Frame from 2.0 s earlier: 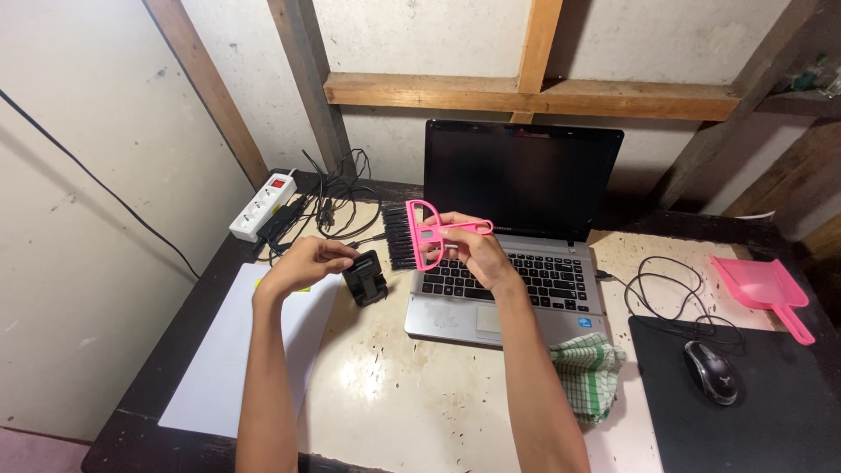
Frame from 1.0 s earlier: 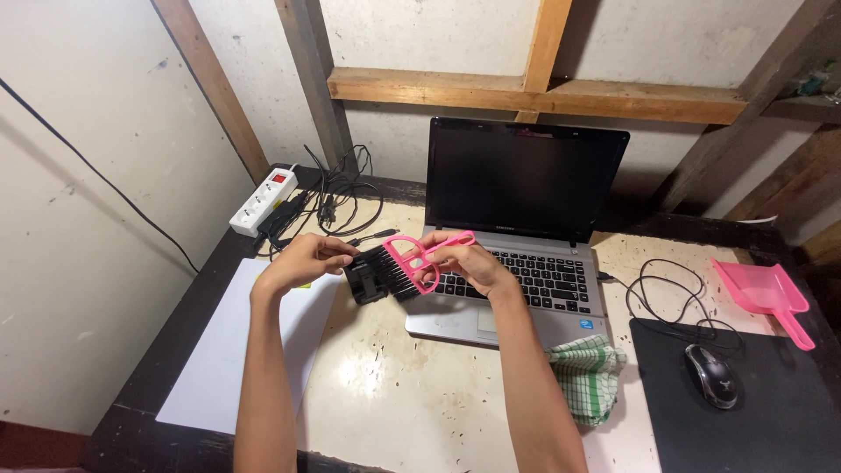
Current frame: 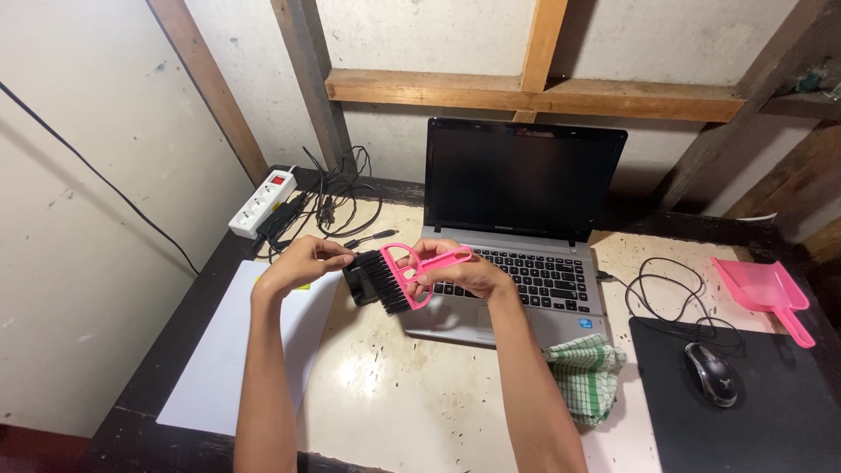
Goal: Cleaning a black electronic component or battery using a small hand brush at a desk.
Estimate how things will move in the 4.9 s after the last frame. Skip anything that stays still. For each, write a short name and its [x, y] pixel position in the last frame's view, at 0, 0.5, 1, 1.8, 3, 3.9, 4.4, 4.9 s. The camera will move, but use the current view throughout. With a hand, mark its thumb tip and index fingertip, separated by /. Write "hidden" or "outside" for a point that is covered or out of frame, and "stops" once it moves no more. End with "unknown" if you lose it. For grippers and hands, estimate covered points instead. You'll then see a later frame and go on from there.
pink hand brush with black bristles: [406, 276] [401, 278] [400, 279] [398, 273] [412, 242] [395, 256] [413, 253] [382, 267]
black folding phone stand: [361, 282] [359, 284] [359, 284] [362, 283] [363, 264] [362, 273] [362, 269] [358, 274]
left hand: [347, 263]/[352, 258] [351, 262]/[357, 254] [351, 261]/[359, 255] [349, 260]/[357, 255] [342, 243]/[347, 238] [343, 248]/[350, 242] stops
right hand: [417, 282]/[409, 265] [413, 289]/[407, 270] [410, 284]/[405, 271] [407, 276]/[401, 272] [417, 245]/[412, 238] [402, 258]/[396, 249] [418, 252]/[414, 246] [387, 275]/[383, 265]

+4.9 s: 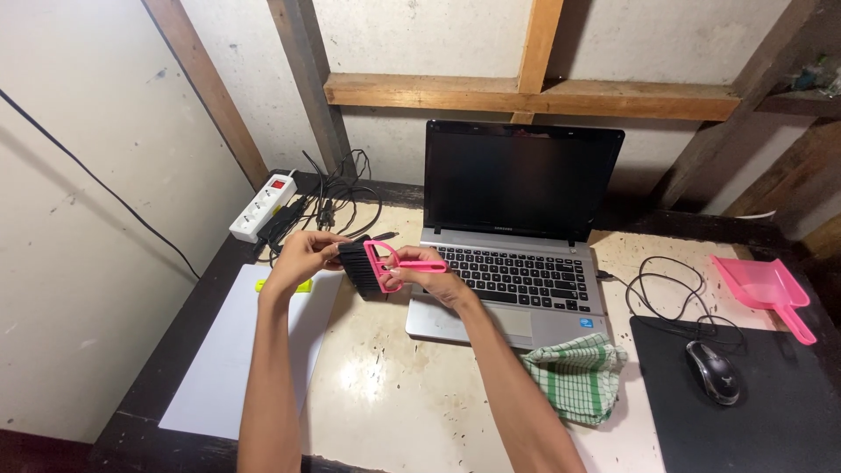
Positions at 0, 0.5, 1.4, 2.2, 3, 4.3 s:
pink hand brush with black bristles: [384, 265] [395, 261] [421, 248] [402, 261] [393, 267] [417, 252]
right hand: [389, 274]/[385, 264] [402, 265]/[396, 256] [424, 250]/[420, 240] [409, 262]/[404, 251] [403, 270]/[399, 261] [422, 252]/[418, 244]

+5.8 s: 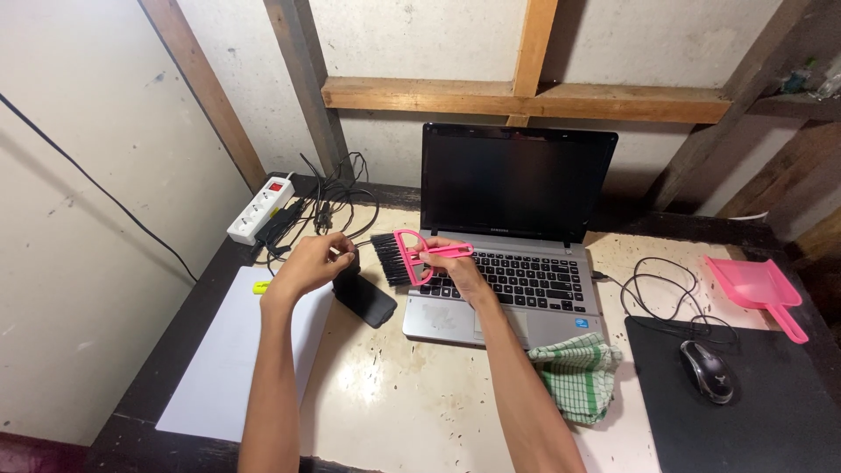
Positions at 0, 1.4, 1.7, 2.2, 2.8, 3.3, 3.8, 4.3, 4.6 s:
pink hand brush with black bristles: [413, 256] [409, 249] [399, 254] [390, 259] [377, 276] [379, 275] [378, 275] [377, 273] [390, 252]
black folding phone stand: [360, 290] [356, 279] [357, 279] [354, 280] [344, 280] [345, 278] [343, 275] [346, 277] [357, 288]
left hand: [350, 262]/[349, 258] [344, 257]/[344, 243] [344, 257]/[344, 245] [343, 255]/[340, 246] [340, 258]/[336, 252] [336, 255]/[334, 250] [334, 252]/[333, 246] [341, 249]/[343, 245] [340, 248]/[345, 243]
right hand: [417, 255]/[415, 246] [405, 253]/[413, 244] [390, 257]/[410, 250] [379, 265]/[399, 260] [360, 283]/[385, 278] [363, 282]/[386, 279] [363, 283]/[386, 279] [365, 278]/[385, 274] [382, 259]/[394, 250]

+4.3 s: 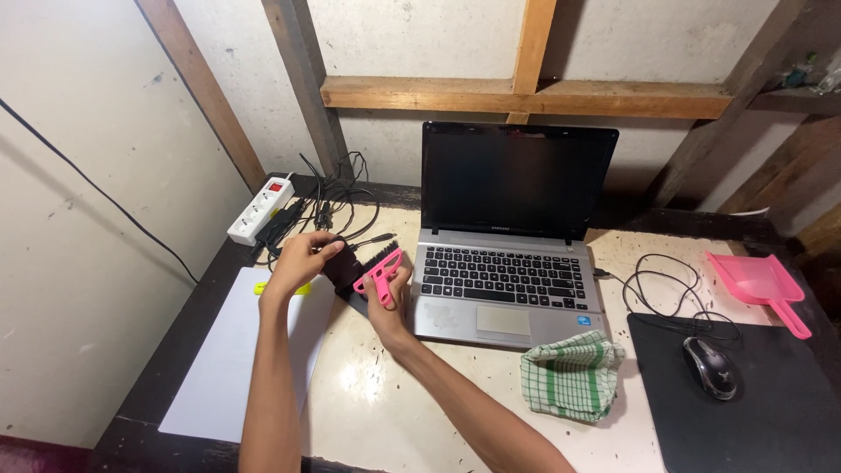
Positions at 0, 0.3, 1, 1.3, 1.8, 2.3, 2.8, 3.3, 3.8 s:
pink hand brush with black bristles: [377, 272] [390, 250] [404, 235] [396, 248] [355, 264] [363, 258] [396, 243] [375, 257] [352, 275]
black folding phone stand: [346, 276] [357, 287] [351, 288] [351, 289] [358, 299] [348, 297] [352, 291] [354, 296] [354, 302]
left hand: [340, 248]/[342, 243] [339, 247]/[345, 241] [343, 250]/[349, 246] [316, 242]/[325, 247] [320, 254]/[322, 256] [322, 260]/[327, 257] [320, 263]/[324, 259] stops
right hand: [364, 277]/[385, 273] [381, 257]/[394, 248] [415, 227]/[413, 213] [402, 238]/[406, 207] [363, 272]/[356, 261] [372, 259]/[368, 249] [401, 240]/[401, 229] [386, 251]/[381, 231] [362, 277]/[358, 257]

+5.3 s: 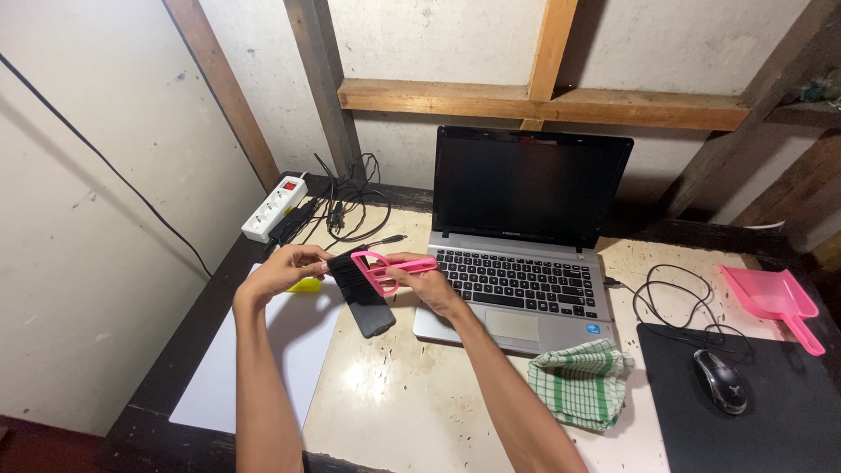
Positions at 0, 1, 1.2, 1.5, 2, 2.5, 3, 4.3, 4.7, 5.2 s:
pink hand brush with black bristles: [374, 272] [377, 269] [383, 265] [373, 272] [375, 271] [387, 263] [377, 272] [376, 267] [393, 259] [385, 268]
right hand: [386, 272]/[381, 258] [390, 269]/[386, 255] [397, 264]/[393, 248] [386, 275]/[383, 259] [390, 273]/[385, 258] [403, 264]/[399, 249] [391, 271]/[387, 255] [386, 265]/[385, 253] [405, 254]/[405, 244] [398, 262]/[395, 253]

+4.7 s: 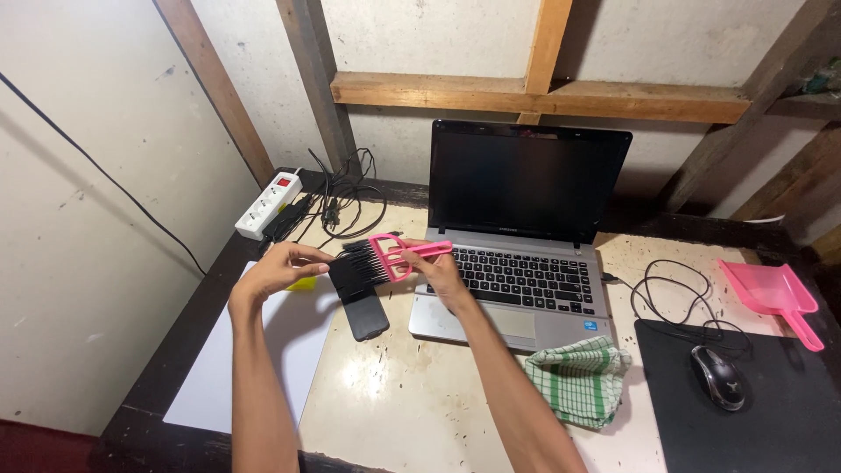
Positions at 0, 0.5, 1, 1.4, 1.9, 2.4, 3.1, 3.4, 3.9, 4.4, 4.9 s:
pink hand brush with black bristles: [389, 256] [381, 265] [366, 272] [382, 261] [373, 267] [383, 260] [378, 264] [395, 254] [373, 265] [401, 252] [380, 268]
right hand: [401, 251]/[401, 240] [394, 259]/[391, 249] [379, 270]/[379, 257] [393, 258]/[393, 244] [386, 263]/[385, 251] [396, 256]/[396, 243] [390, 263]/[390, 250] [406, 250]/[407, 237] [384, 262]/[385, 250] [410, 247]/[413, 234] [391, 264]/[390, 252]

